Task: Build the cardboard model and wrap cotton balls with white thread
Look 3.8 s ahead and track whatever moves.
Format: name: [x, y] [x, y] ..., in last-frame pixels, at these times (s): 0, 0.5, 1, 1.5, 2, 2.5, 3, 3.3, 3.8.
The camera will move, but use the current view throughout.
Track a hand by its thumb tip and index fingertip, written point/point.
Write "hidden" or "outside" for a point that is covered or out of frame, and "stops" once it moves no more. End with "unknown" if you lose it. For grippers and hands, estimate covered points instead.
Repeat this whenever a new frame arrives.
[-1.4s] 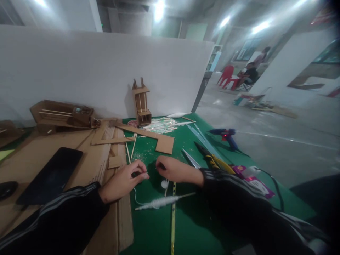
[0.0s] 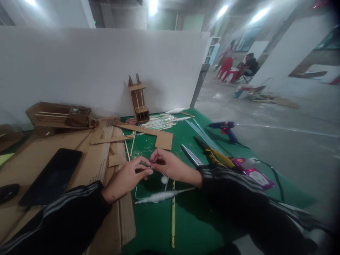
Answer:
right hand: [150, 165]/[152, 161] [151, 168]/[150, 169] [151, 165]/[153, 166] [153, 169]/[152, 163] [156, 166]/[156, 166] [154, 167]/[152, 167] [155, 170]/[154, 172] stops

